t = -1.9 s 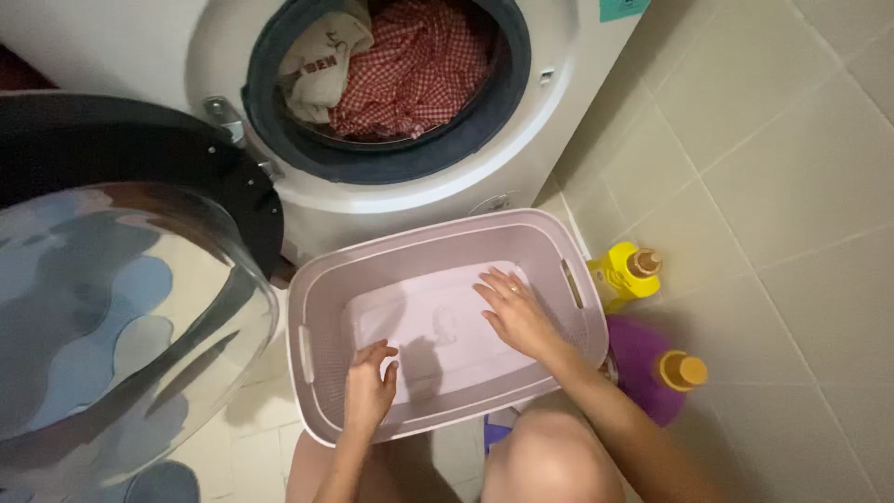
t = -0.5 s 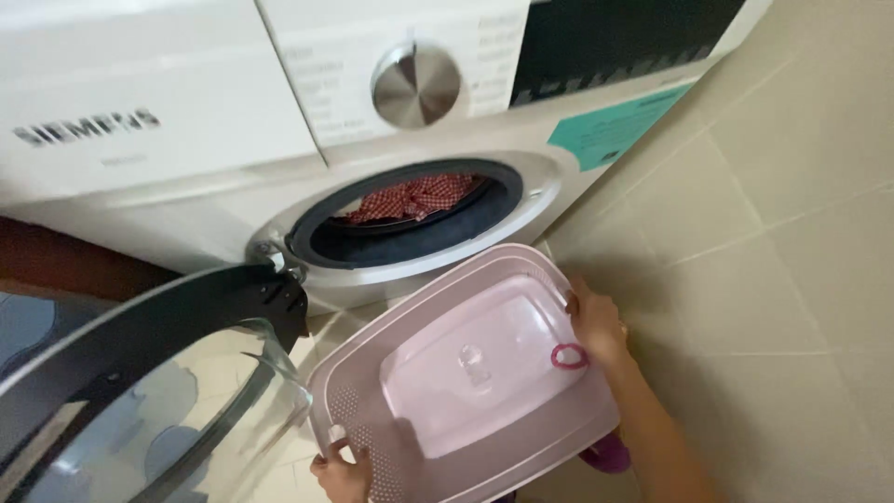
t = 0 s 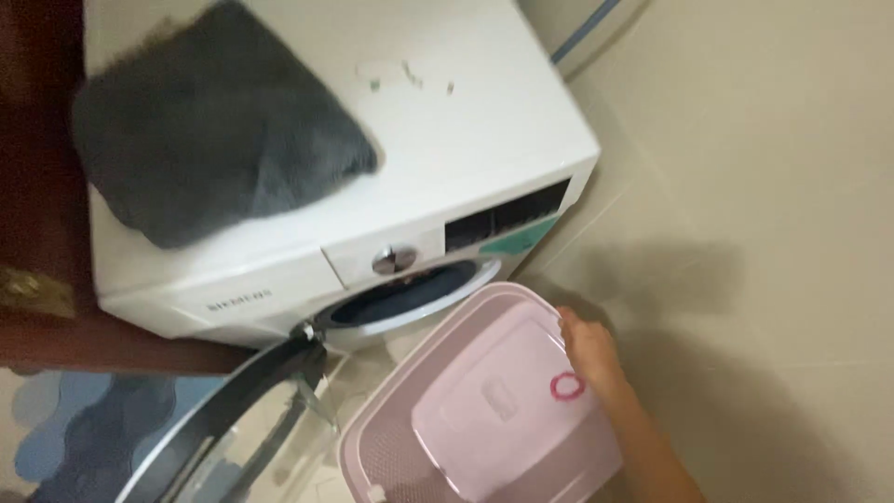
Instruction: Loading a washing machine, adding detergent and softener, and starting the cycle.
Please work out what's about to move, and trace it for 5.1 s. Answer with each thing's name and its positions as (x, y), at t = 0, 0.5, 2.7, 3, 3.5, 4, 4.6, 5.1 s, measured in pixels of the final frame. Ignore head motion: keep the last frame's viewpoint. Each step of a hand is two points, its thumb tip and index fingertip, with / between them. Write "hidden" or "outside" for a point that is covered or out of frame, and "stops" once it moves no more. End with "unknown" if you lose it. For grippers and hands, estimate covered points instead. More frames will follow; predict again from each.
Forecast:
pink laundry basket: (489, 405) (489, 435) outside outside outside (651, 477) stops
right hand: (564, 326)/(562, 313) (625, 372)/(623, 364) outside outside outside outside (542, 496)/(565, 473) (415, 408)/(420, 374)

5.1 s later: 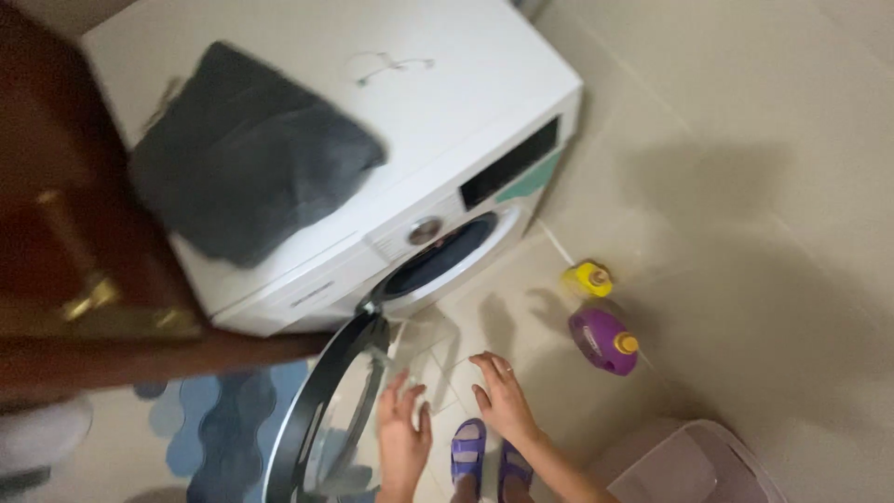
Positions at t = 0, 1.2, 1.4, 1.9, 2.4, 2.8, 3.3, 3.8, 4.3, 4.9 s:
round washing machine door: (335, 412) (463, 321) (479, 279) (468, 257) (463, 253) (465, 258) (488, 247) stops
white detergent drawer: (319, 291) (319, 291) (319, 291) (319, 291) (319, 291) (319, 291) (319, 291) (319, 291) (421, 279) (392, 292)
left hand: (423, 407)/(421, 390) (464, 369)/(443, 336) (481, 317)/(462, 283) (494, 275)/(478, 239) (497, 261)/(475, 233) (505, 257)/(477, 232) (470, 275)/(448, 252) (409, 322)/(370, 316) (388, 341)/(347, 340) (392, 367)/(341, 345)
right hand: (476, 388)/(474, 358) (492, 389)/(487, 353) (521, 318)/(508, 287) (529, 249)/(537, 207) (521, 234)/(535, 189) (518, 234)/(537, 186) (508, 249)/(506, 208) (425, 294)/(425, 275) (439, 275)/(432, 274) (429, 326)/(424, 320)

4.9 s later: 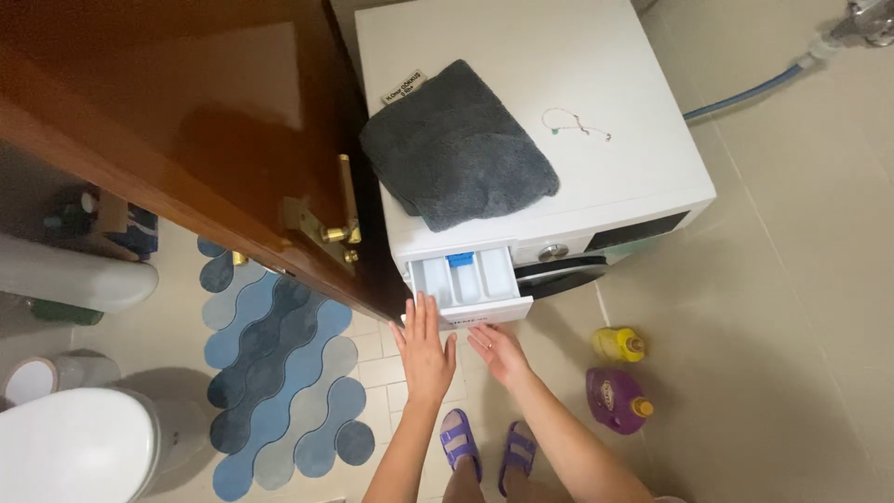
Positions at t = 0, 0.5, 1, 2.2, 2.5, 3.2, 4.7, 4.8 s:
white detergent drawer: (465, 284) (459, 291) (463, 294) (530, 387) stops
purple detergent bottle: (616, 400) (616, 400) (616, 400) (616, 400) (616, 400) (662, 472) (628, 469) (631, 473)
orange bottle cap: (641, 407) (641, 407) (641, 407) (641, 407) (641, 407) (673, 474) (623, 424) (640, 458)
left hand: (452, 336)/(427, 297) (449, 342)/(436, 313) (448, 348)/(437, 325) (661, 458)/(673, 443) (682, 467)/(698, 456) (677, 478)/(698, 479) (667, 453)/(650, 419) (670, 492)/(672, 437)
right hand: (484, 325)/(481, 319) (489, 335)/(485, 310) (494, 336)/(487, 322) (675, 476)/(698, 465) (674, 477)/(701, 475) (643, 485)/(675, 489) (631, 488)/(653, 450) (641, 500)/(655, 453)

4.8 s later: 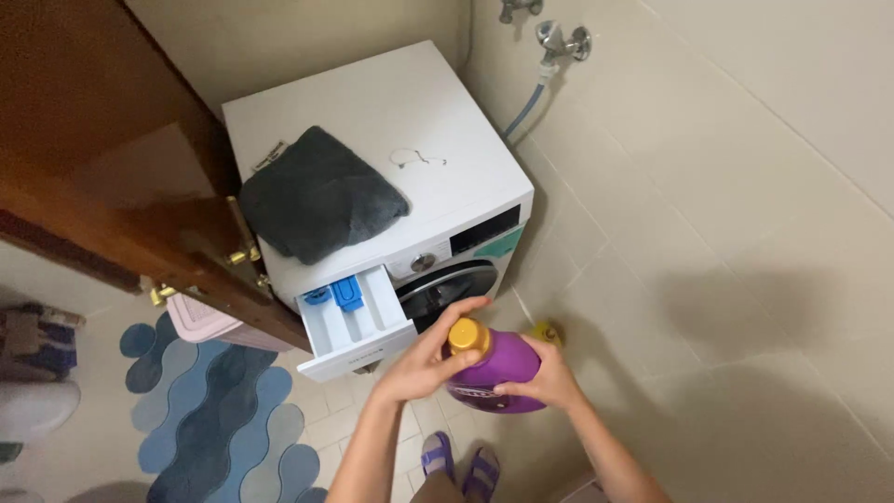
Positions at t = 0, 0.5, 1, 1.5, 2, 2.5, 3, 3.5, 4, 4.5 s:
purple detergent bottle: (496, 373) (498, 371) (501, 361) (505, 342) (506, 334) (513, 333) (514, 334) (521, 324) (530, 301) (562, 277)
orange bottle cap: (468, 337) (461, 326) (468, 315) (483, 306) (478, 299) (485, 294) (484, 300) (449, 304) (426, 310) (434, 308)
left hand: (480, 346)/(475, 298) (481, 330)/(448, 303) (487, 333)/(466, 293) (508, 323)/(493, 270) (506, 316)/(476, 259) (509, 309)/(480, 246) (505, 314)/(486, 259) (459, 320)/(438, 285) (436, 328)/(412, 297) (433, 327)/(409, 301)
right hand: (497, 387)/(505, 343) (490, 385)/(495, 342) (502, 373)/(504, 329) (525, 354)/(514, 309) (519, 345)/(515, 300) (520, 341)/(517, 299) (521, 344)/(516, 299) (521, 337)/(518, 291) (508, 321)/(506, 271) (500, 317)/(495, 265)

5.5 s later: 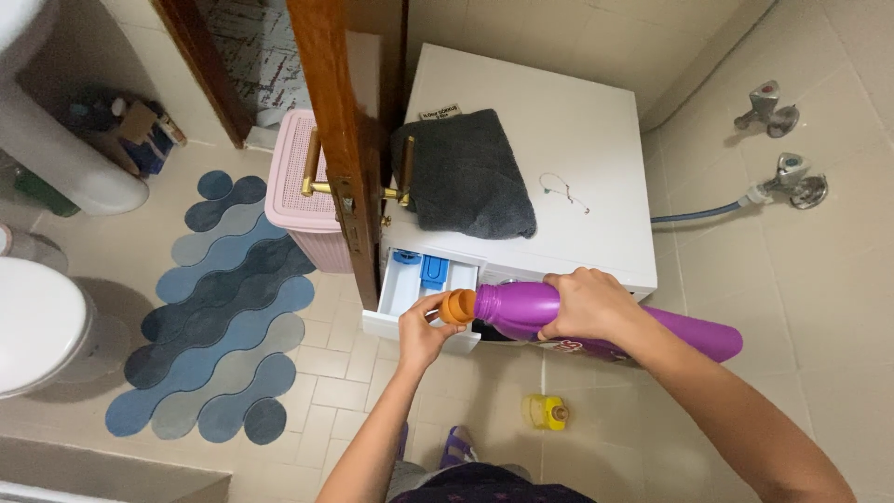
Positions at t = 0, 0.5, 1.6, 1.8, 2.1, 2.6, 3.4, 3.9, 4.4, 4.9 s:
purple detergent bottle: (601, 321) (604, 323) (613, 321) (614, 321) (614, 321) (615, 321) (566, 337) (562, 338) stops
orange bottle cap: (457, 307) (460, 312) (467, 312) (468, 311) (468, 310) (469, 310) (428, 294) (388, 287) (397, 260) (388, 267)
left hand: (464, 326)/(453, 290) (466, 331)/(455, 295) (474, 333)/(463, 299) (475, 332)/(462, 298) (475, 331)/(462, 296) (475, 331)/(465, 296) (439, 318)/(422, 287) (383, 304)/(374, 276) (383, 265)/(390, 241) (398, 287)/(381, 266)
right hand: (543, 340)/(548, 290) (543, 342)/(550, 293) (552, 343)/(558, 292) (551, 341)/(559, 291) (551, 341)/(558, 289) (550, 341)/(558, 291) (553, 337)/(569, 295) (552, 338)/(571, 300) stops

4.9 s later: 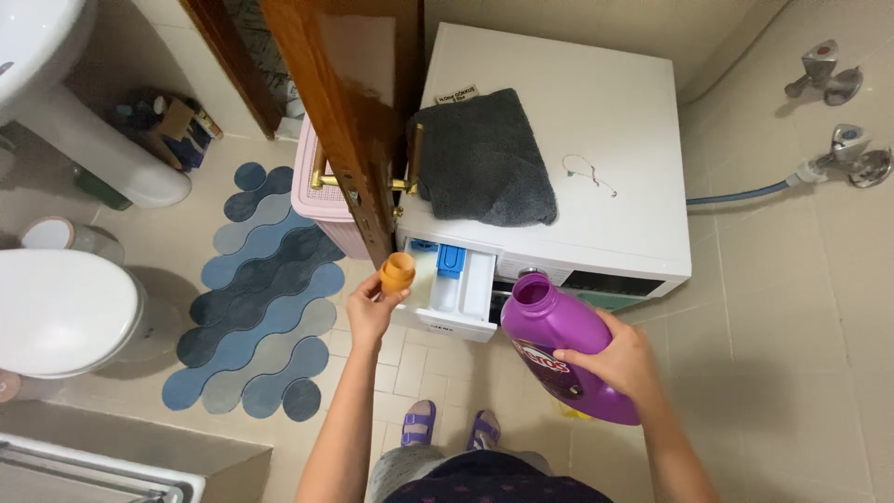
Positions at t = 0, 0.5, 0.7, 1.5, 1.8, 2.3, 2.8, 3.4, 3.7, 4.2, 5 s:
purple detergent bottle: (570, 352) (567, 357) (566, 360) (567, 366) (566, 367) (562, 370) (566, 370) (564, 378) (572, 378) (609, 404) (644, 447)
orange bottle cap: (397, 272) (482, 286) (512, 293) (539, 299) (542, 298) (539, 298) (540, 293) (560, 314) (574, 312) (639, 358) (639, 434)
left hand: (407, 292)/(390, 272) (472, 299)/(470, 267) (513, 301)/(510, 265) (550, 317)/(543, 253) (555, 316)/(538, 240) (555, 318)/(538, 249) (570, 312)/(559, 267) (577, 336)/(591, 288) (592, 336)/(598, 288) (654, 393)/(675, 339) (642, 459)/(696, 409)
right hand: (559, 357)/(589, 310) (555, 362)/(582, 319) (552, 365)/(578, 320) (550, 372)/(577, 329) (549, 372)/(581, 331) (545, 375)/(578, 338) (546, 375)/(585, 336) (562, 395)/(577, 357) (568, 393)/(583, 359) (600, 432)/(611, 395) (616, 465)/(648, 449)

